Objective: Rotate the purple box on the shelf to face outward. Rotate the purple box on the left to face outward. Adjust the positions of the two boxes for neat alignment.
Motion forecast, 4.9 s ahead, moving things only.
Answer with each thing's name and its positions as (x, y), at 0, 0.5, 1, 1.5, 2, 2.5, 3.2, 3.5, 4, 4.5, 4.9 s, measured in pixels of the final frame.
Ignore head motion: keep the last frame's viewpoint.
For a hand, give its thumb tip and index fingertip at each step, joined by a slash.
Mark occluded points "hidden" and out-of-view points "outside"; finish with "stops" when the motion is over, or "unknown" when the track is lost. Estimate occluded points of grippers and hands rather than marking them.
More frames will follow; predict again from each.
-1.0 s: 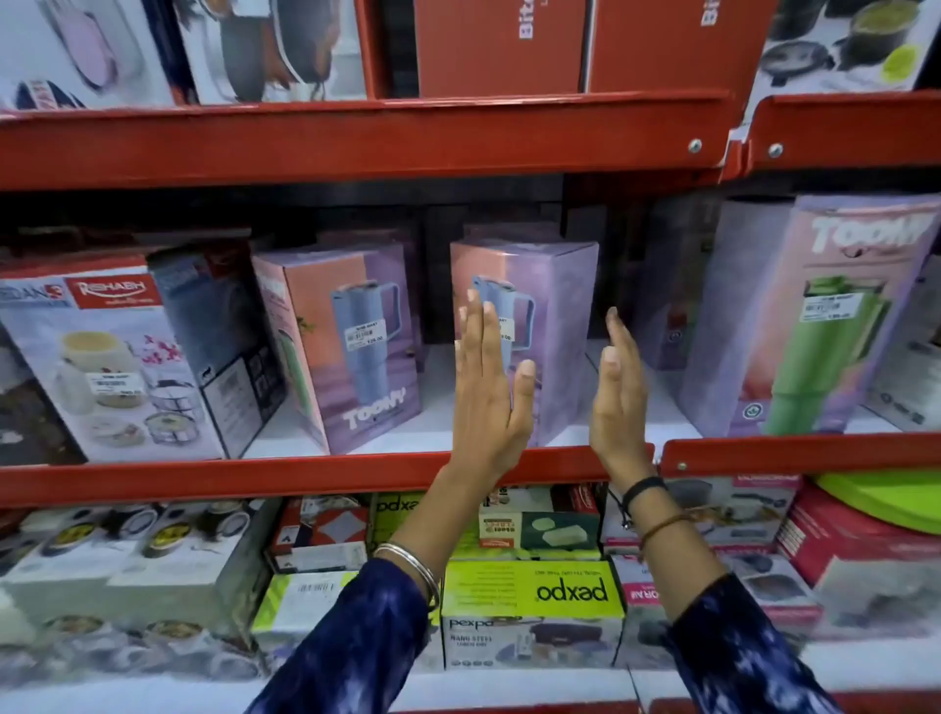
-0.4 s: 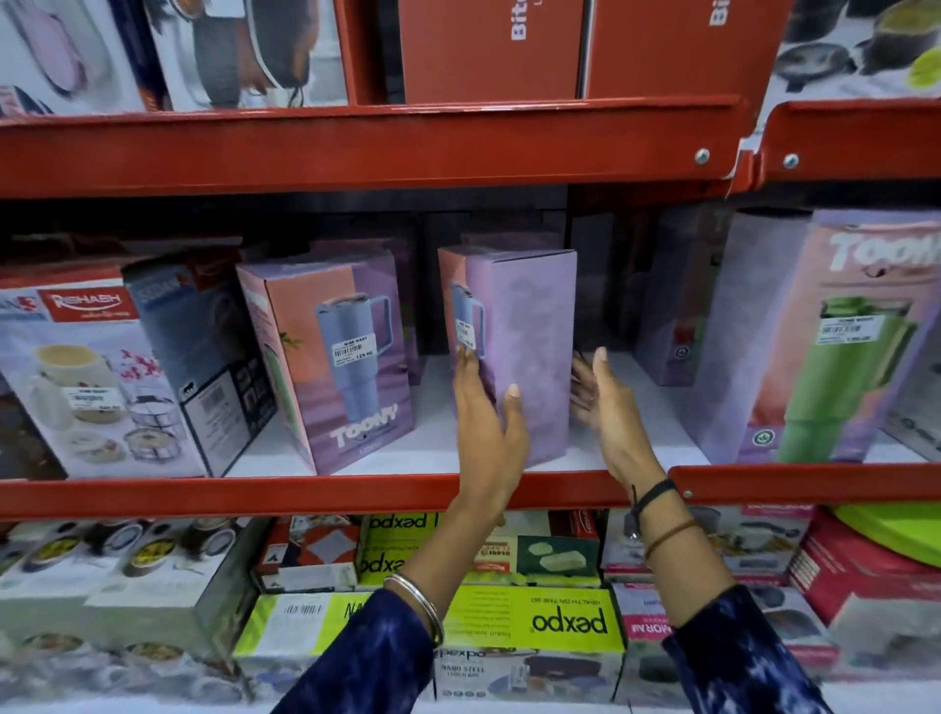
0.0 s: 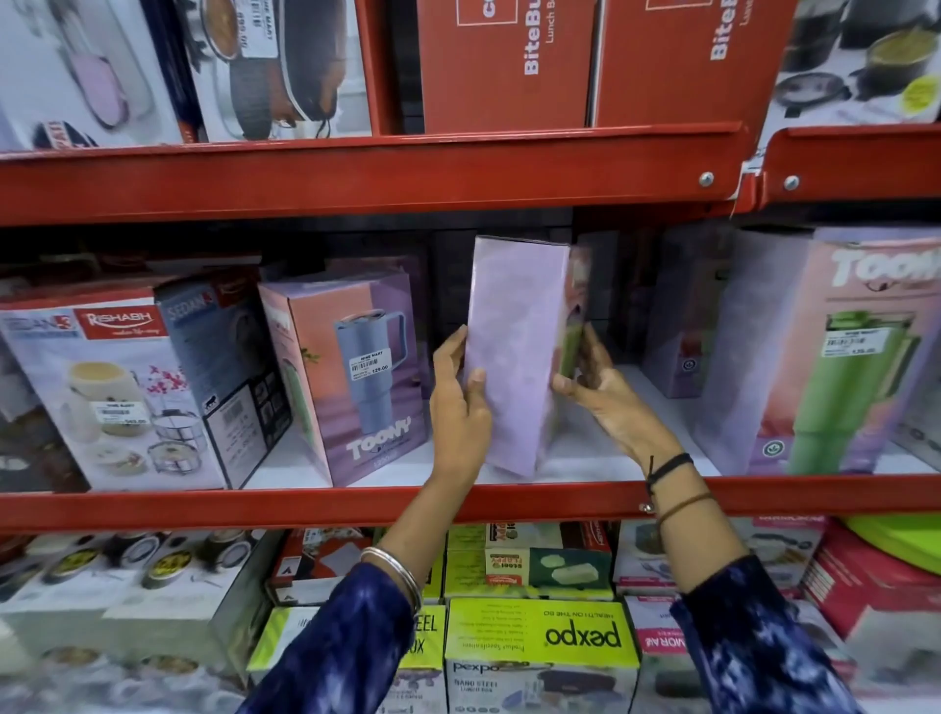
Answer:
purple Toony tumbler box: (348, 374) (348, 374) (348, 374) (348, 374) (350, 368) (368, 353) (354, 348) (359, 366) (354, 374) (337, 388) (328, 394)
left hand: (475, 374)/(463, 333) (504, 363)/(472, 321) (487, 390)/(467, 338) (329, 401)/(334, 366) (288, 380)/(289, 355) (268, 366)/(312, 348) (225, 346)/(280, 326) (234, 373)/(283, 347) (229, 394)/(274, 354) (186, 433)/(255, 375) (201, 442)/(254, 391)
right hand: (550, 383)/(577, 323) (585, 369)/(602, 335) (579, 382)/(588, 359) (400, 416)/(410, 372) (313, 436)/(354, 377) (318, 419)/(410, 364) (355, 407)/(414, 340) (386, 424)/(410, 368) (436, 377)/(416, 377) (425, 411)/(399, 395) (431, 423)/(419, 401)

